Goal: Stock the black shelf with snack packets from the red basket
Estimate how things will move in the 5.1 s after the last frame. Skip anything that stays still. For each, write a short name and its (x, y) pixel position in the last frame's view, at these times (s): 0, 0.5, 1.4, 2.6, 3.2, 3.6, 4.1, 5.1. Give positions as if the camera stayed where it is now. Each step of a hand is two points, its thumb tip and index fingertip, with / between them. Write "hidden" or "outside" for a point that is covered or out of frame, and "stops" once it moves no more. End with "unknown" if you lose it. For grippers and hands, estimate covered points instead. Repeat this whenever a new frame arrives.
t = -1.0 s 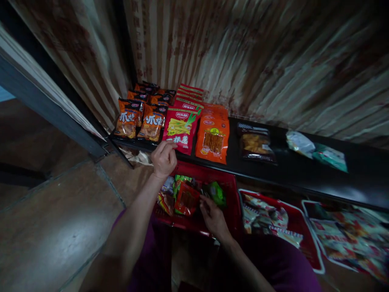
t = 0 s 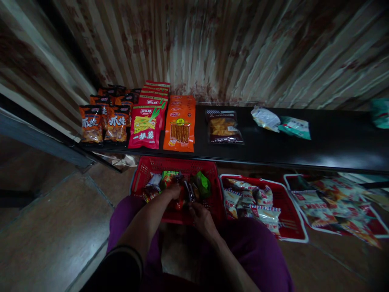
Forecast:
orange packet of snack sticks: (179, 198) (180, 197) (202, 217) (202, 243) (202, 245) (200, 245) (210, 244) (197, 226)
dark brown snack packet with clear window: (191, 192) (197, 200) hidden hidden hidden hidden hidden hidden
right hand: (192, 207)/(187, 205) (193, 209)/(197, 193) (224, 266)/(216, 242) outside/(224, 265) outside/(225, 270) outside/(226, 271) outside/(241, 269) outside/(230, 282)

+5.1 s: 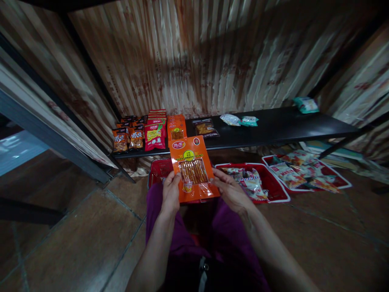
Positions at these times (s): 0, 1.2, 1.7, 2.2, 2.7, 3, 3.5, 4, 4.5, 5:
orange packet of snack sticks: (193, 170) (184, 165) (187, 175) (189, 176) (193, 174) (194, 177) (196, 182) (197, 185) (202, 176) (196, 168)
left hand: (182, 173)/(182, 170) (185, 173)/(183, 168) (174, 172)/(181, 169) (177, 173)/(180, 170) (184, 177)/(183, 171) (179, 171)/(180, 167) (176, 165)/(175, 164) (187, 169)/(187, 168) (190, 187)/(191, 181) (188, 183)/(188, 175)
right hand: (208, 180)/(205, 170) (195, 198)/(185, 182) (209, 179)/(210, 171) (208, 184)/(206, 180) (212, 183)/(212, 179) (215, 184)/(215, 180) (218, 187)/(216, 183) (208, 175)/(205, 172) (215, 160)/(215, 159) (210, 168)/(217, 156)

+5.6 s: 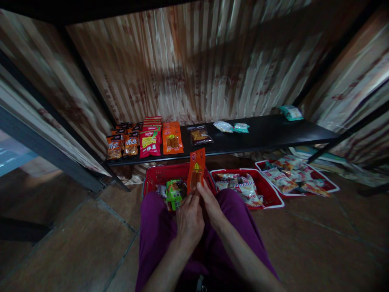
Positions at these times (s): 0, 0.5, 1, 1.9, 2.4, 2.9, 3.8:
orange packet of snack sticks: (196, 173) (200, 180) (195, 186) (185, 182) (186, 182) (186, 182) (188, 176)
left hand: (197, 204)/(202, 190) (189, 197)/(191, 187) (185, 188)/(187, 187) (176, 185)/(175, 183) stops
right hand: (198, 182)/(196, 172) (208, 177)/(203, 177) (204, 180)/(201, 182) (201, 201)/(196, 183) (202, 200)/(197, 183) (200, 198)/(197, 184) (199, 190)/(197, 180)

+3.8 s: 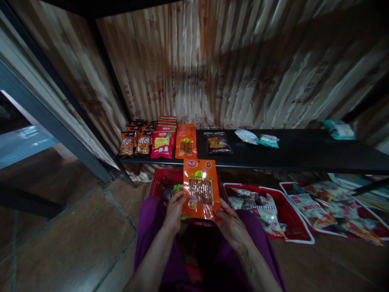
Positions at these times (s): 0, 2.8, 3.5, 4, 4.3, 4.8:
orange packet of snack sticks: (201, 190) (187, 147) stops
left hand: (189, 196)/(188, 194) (180, 157)/(183, 152) (189, 159)/(187, 151) stops
right hand: (213, 210)/(212, 197) (194, 156)/(197, 147) (193, 156)/(193, 151) (193, 157)/(193, 152) (193, 155)/(190, 148) (180, 143)/(180, 138)

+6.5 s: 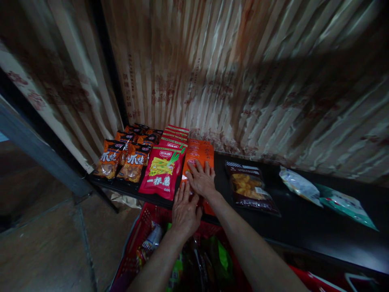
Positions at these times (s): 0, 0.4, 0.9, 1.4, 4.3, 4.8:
dark brown snack packet with clear window: (201, 261) (201, 261) hidden hidden (198, 272) (202, 278)
left hand: (199, 209)/(200, 192) (198, 209)/(200, 192) (199, 206)/(200, 192) (199, 206)/(200, 192) (187, 271)/(183, 265) unknown
right hand: (187, 172)/(189, 163) (188, 162)/(190, 156) (187, 155)/(190, 150) (187, 155)/(190, 151) (219, 274)/(208, 256) (214, 269)/(205, 252)

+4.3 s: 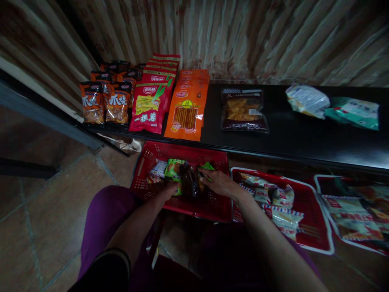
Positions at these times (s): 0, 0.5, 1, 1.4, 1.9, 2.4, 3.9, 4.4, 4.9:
dark brown snack packet with clear window: (191, 181) (191, 182) (192, 184) (201, 193) (214, 200) (250, 191) (218, 161) (219, 160) (234, 151)
right hand: (203, 178)/(197, 170) (200, 176)/(195, 169) (204, 177)/(198, 170) (217, 176)/(210, 169) (227, 175)/(218, 170) (269, 178)/(249, 168) (243, 140)/(241, 138) (244, 139)/(242, 141) (264, 134)/(264, 138)

